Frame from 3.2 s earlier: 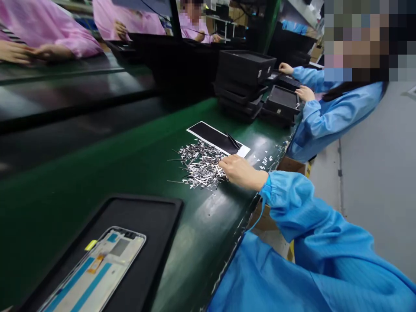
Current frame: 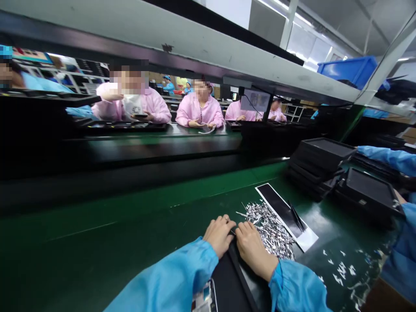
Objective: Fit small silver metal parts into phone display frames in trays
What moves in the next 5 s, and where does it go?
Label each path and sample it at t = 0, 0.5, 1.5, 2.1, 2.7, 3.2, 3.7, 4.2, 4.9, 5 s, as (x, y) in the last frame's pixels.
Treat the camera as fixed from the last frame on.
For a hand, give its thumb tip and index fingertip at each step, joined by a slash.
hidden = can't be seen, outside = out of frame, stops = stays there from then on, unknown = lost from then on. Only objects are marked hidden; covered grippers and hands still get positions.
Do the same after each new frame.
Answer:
black tray holding a phone display frame: (224, 286) (224, 286) (224, 286) (224, 286) outside outside outside outside outside outside
small silver metal part: (234, 231) (238, 228) (235, 274) outside hidden hidden (185, 297) (188, 293) stops
left hand: (235, 236)/(233, 229) (238, 234)/(236, 229) (229, 282)/(219, 305) outside (148, 302)/outside outside (181, 293)/(185, 304) (180, 288)/(183, 304) (177, 292)/(185, 302) (177, 293)/(185, 303)
right hand: (233, 238)/(236, 236) (242, 233)/(237, 241) (240, 269)/(241, 278) outside (334, 266)/(338, 274) (249, 299)/(242, 289) outside outside outside outside

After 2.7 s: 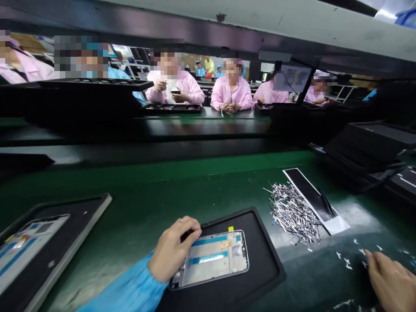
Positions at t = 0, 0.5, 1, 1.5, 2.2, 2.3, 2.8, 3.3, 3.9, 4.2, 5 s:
black tray holding a phone display frame: (224, 256) (218, 268) (221, 268) (218, 264) stops
left hand: (201, 229)/(200, 237) (200, 234)/(203, 239) (221, 231)/(224, 239) (221, 228)/(222, 239) (219, 230)/(223, 239) (219, 230)/(223, 239) (221, 229)/(225, 239) (222, 229)/(226, 238) stops
right hand: (365, 254)/(368, 262) (273, 251)/(267, 244) (248, 261)/(237, 250) (242, 262)/(230, 251) (240, 262)/(228, 253) (240, 261)/(229, 254) (240, 263)/(230, 253) (242, 266)/(230, 255) (240, 264)/(229, 253) (237, 259)/(227, 253) (238, 259)/(226, 250)

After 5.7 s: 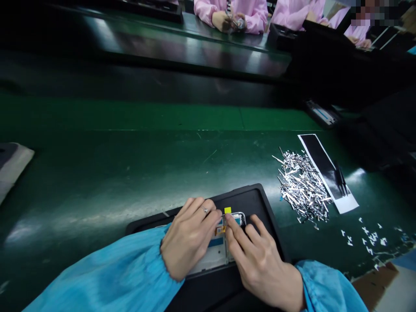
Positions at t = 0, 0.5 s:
left hand: (214, 218)/(220, 222) (210, 213)/(208, 215)

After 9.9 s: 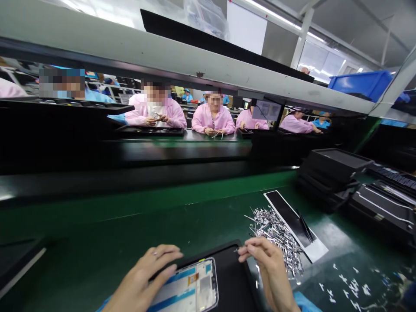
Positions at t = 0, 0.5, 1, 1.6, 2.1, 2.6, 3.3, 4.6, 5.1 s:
black tray holding a phone display frame: (202, 286) (202, 286) (202, 286) (202, 286) (202, 286) (202, 286) (202, 286) (183, 257) (179, 254)
small silver metal part: (239, 250) (226, 273) outside outside outside outside (211, 284) (199, 259) (199, 259)
left hand: (176, 266)/(182, 254) (221, 276)/(221, 297) outside (209, 311)/outside outside outside (212, 291)/(209, 311) (195, 254)/(195, 266) (194, 252)/(195, 265)
right hand: (248, 244)/(244, 246) (236, 273)/(232, 272) (228, 311)/outside outside outside outside (316, 285)/(310, 283) (207, 293)/(199, 287) (206, 290)/(197, 285)

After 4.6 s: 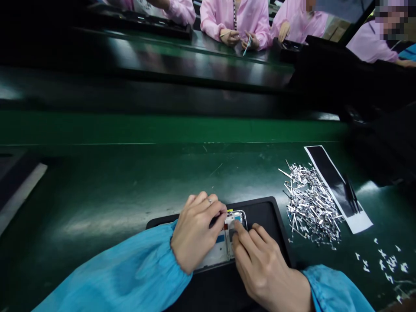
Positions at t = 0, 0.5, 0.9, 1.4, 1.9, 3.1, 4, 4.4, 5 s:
black tray holding a phone display frame: (221, 250) (215, 246) (213, 245) (212, 244) (210, 244) stops
left hand: (224, 208)/(225, 219) (223, 207)/(225, 217) (224, 208)/(225, 218) (223, 209)/(226, 216) (220, 210)/(227, 217) (220, 212)/(227, 216) (220, 214)/(230, 213) (221, 217)/(227, 218) (209, 214)/(220, 217)
right hand: (243, 255)/(230, 240) (241, 251)/(228, 237) (241, 250)/(229, 240) (239, 251)/(227, 238) (240, 253)/(226, 235) (241, 253)/(228, 236) (241, 248)/(227, 234) (242, 246)/(226, 233) (240, 245)/(226, 232)

